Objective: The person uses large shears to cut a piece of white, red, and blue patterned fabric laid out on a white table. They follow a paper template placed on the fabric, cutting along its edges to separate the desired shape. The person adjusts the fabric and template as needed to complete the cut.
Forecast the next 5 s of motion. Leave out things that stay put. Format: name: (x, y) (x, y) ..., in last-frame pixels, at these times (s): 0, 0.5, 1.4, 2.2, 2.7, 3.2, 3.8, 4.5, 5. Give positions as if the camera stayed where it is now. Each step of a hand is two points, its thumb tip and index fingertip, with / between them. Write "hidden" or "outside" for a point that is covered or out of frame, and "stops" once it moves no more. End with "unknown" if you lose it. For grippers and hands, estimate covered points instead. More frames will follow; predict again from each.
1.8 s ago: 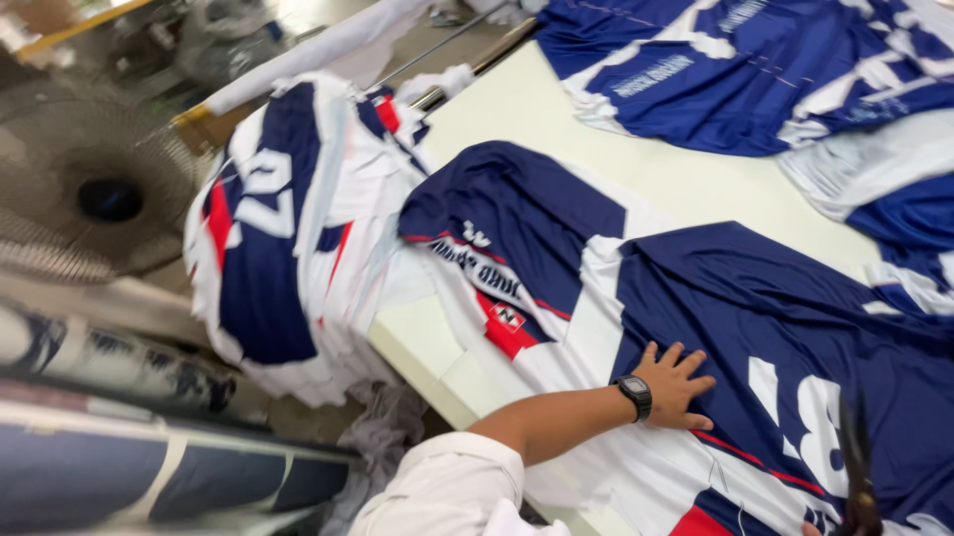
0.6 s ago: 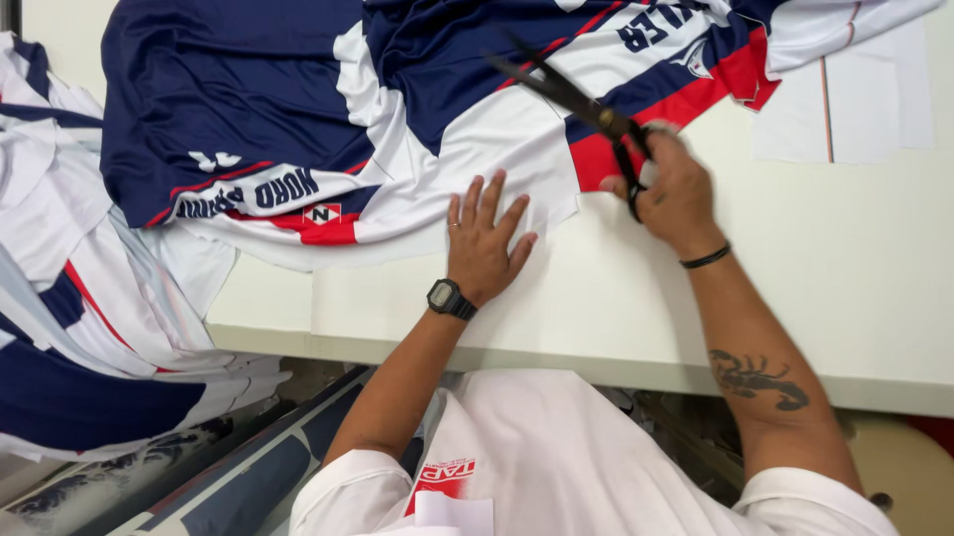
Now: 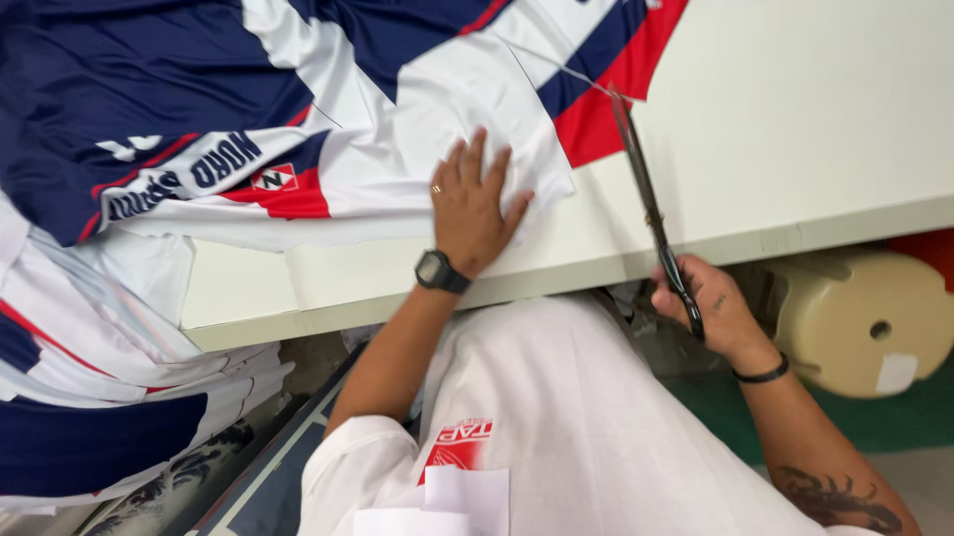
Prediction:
large black-handled shears: (653, 219) (619, 269) (610, 254) (605, 250) (595, 225) (593, 225) (593, 221) (584, 191) (587, 194)
navy, white and red jersey fabric: (373, 104) (383, 133) (385, 143) (390, 143) (382, 129) (389, 142) (384, 141) (384, 131) (384, 132)
left hand: (530, 200)/(511, 155) (560, 218)/(554, 195) (558, 216)/(553, 194) stops
right hand: (651, 297)/(656, 280) (628, 323)/(633, 329) (615, 301)/(627, 315) (607, 299)/(630, 318) (609, 268)/(624, 293) (605, 268)/(626, 292) (609, 263)/(621, 287) (603, 233)/(623, 259) (600, 234)/(624, 258)

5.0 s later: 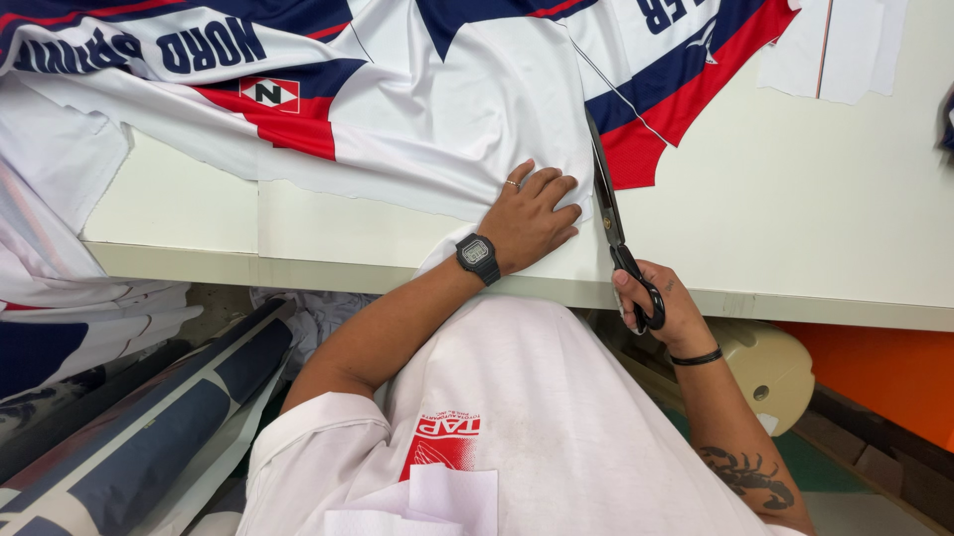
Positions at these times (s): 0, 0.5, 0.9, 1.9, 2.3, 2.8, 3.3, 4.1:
large black-handled shears: (611, 222) (613, 223) (613, 207) (599, 191) (596, 170) (592, 158) (590, 159) (595, 149)
navy, white and red jersey fabric: (425, 82) (428, 70) (426, 79) (415, 83) (412, 77) (413, 80) (412, 70) (410, 66)
left hand: (570, 231)/(572, 209) (566, 144)/(538, 70) (558, 144)/(529, 71) (557, 140)/(527, 65) stops
right hand: (613, 267)/(624, 295) (630, 271)/(622, 296) (624, 254)/(622, 279) (596, 235)/(607, 264) (606, 216)/(604, 244) (594, 206)/(602, 235) (593, 204)/(600, 232) (606, 189)/(608, 219)

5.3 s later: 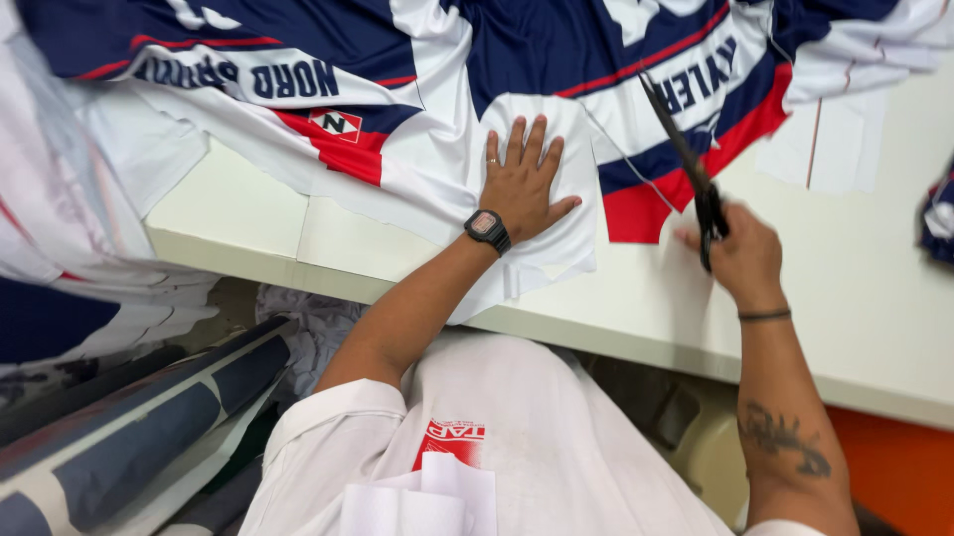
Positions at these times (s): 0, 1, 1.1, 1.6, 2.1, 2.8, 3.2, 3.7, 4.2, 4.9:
large black-handled shears: (695, 174) (685, 20) outside (654, 233) (649, 279) (572, 289) (565, 262) (553, 262) (552, 262) (565, 256)
navy, white and red jersey fabric: (462, 97) (503, 144) (505, 160) (474, 167) (489, 185) (498, 176) (503, 176) (514, 183) stops
left hand: (573, 206)/(555, 144) (434, 144)/(389, 93) (432, 135)/(388, 90) (502, 294)/(482, 260) (495, 305)/(483, 277) (493, 236)/(448, 194) (492, 235)/(443, 190) stops
right hand: (676, 237)/(713, 222) (680, 85)/(725, 42) (706, 66)/(754, 32) (643, 283)/(685, 258) (646, 352)/(665, 321) (589, 335)/(599, 344) (592, 307)/(604, 314) (573, 310)/(590, 318) (570, 309)/(590, 317) (590, 306)/(613, 308)

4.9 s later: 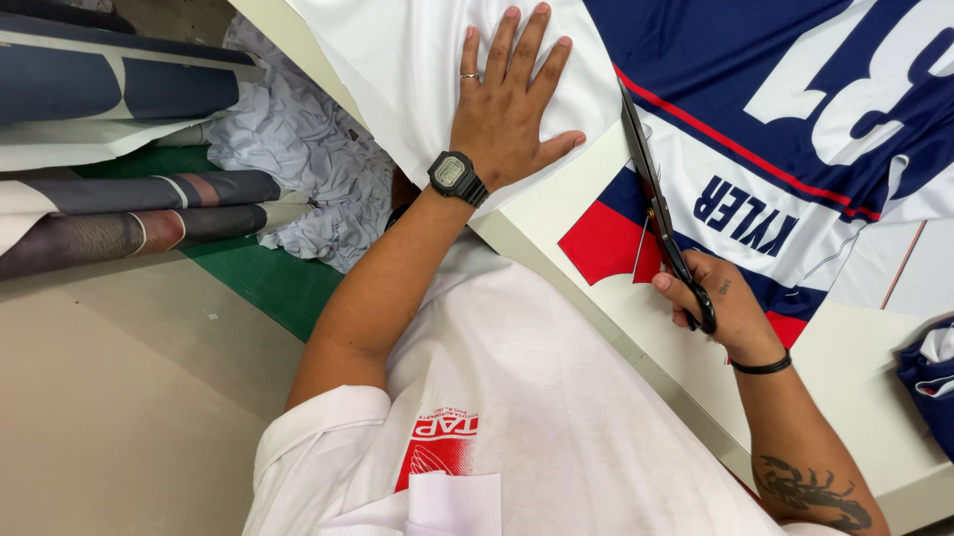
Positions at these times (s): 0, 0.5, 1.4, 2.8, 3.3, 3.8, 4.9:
large black-handled shears: (654, 205) (655, 182) (653, 173) (649, 143) (651, 131) (690, 149) (779, 150)
navy, white and red jersey fabric: (668, 83) (668, 76) (658, 56) (669, 44) (672, 40) (678, 26) (746, 4)
right hand: (652, 275)/(666, 286) (666, 246)/(673, 264) (665, 238)/(679, 253) (660, 208)/(675, 229) (658, 197)/(681, 216) (750, 210)/(738, 228) (756, 249)/(760, 207)

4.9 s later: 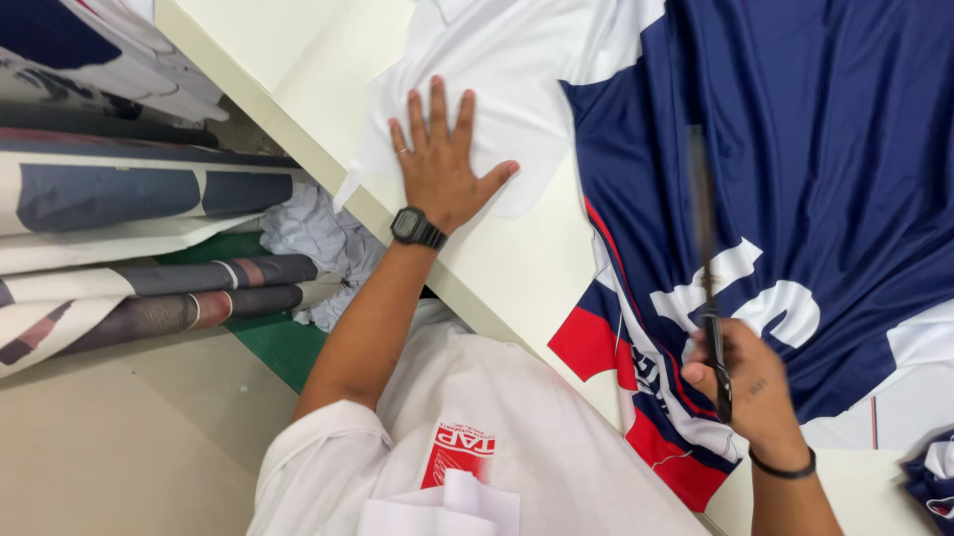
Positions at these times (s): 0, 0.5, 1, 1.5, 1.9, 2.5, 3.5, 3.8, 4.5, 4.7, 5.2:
large black-handled shears: (708, 290) (596, 251) (570, 220) (577, 215) (576, 213) (572, 226) (536, 202) (536, 200) (530, 194) (527, 195) (513, 195)
navy, white and red jersey fabric: (686, 171) (649, 165) (641, 166) (651, 167) (651, 167) (615, 94) (604, 155) (611, 155) (604, 148) (602, 148) (596, 146)
left hand: (517, 166)/(467, 91) (491, 174)/(426, 109) (496, 155)/(438, 96) (525, 129)/(495, 54) (527, 130)/(495, 58) (511, 142)/(472, 70) (495, 122)/(476, 50) (501, 128)/(490, 55) (499, 123)/(483, 46) stops
right hand: (682, 374)/(696, 335) (612, 310)/(616, 321) (577, 273)/(581, 288) (586, 268)/(585, 284) (582, 261)/(583, 280) (581, 268)/(585, 292) (544, 251)/(567, 280) (541, 250)/(561, 281) (546, 241)/(552, 266) (538, 240)/(549, 268) (515, 241)/(534, 272)

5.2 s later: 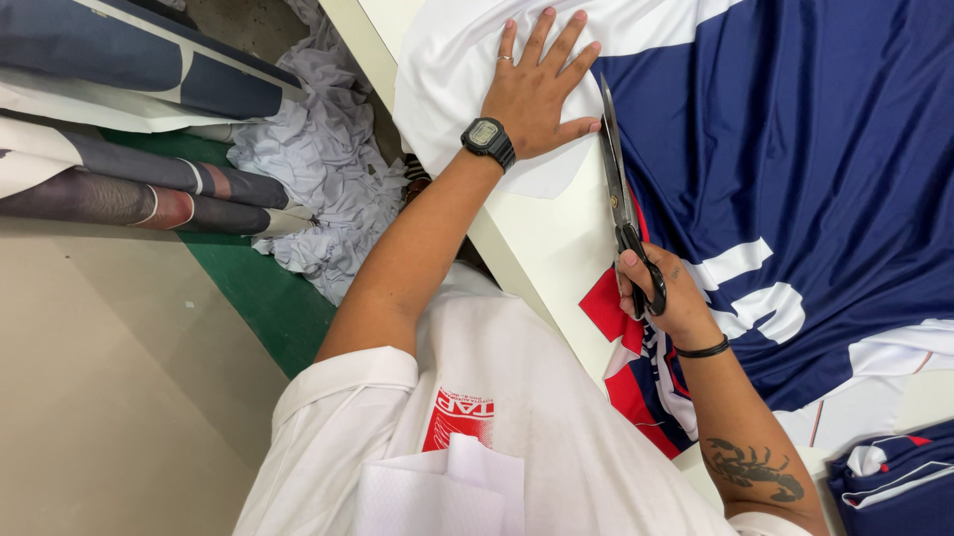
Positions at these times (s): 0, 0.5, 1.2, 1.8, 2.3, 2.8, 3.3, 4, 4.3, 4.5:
large black-handled shears: (620, 201) (630, 199) (636, 197) (641, 200) (644, 179) (645, 174) (643, 173) (649, 165) (653, 157) (656, 153)
navy, white and red jersey fabric: (701, 164) (701, 164) (703, 163) (701, 162) (706, 159) (702, 152) (701, 157) (709, 153) (707, 143) (707, 141)
left hand: (600, 126)/(595, 45) (598, 126)/(596, 46) (594, 126)/(593, 46) (584, 103)/(587, 45) (580, 106)/(582, 39) (580, 107)/(583, 35) (579, 109)/(575, 22) stops
right hand: (621, 247)/(624, 279) (633, 247)/(647, 281) (640, 246)/(663, 277) (653, 246)/(674, 277) (659, 224)/(681, 254) (659, 222)/(686, 247) (658, 224)/(685, 245) (671, 212)/(701, 238) (674, 204)/(702, 226) (678, 199)/(709, 223)

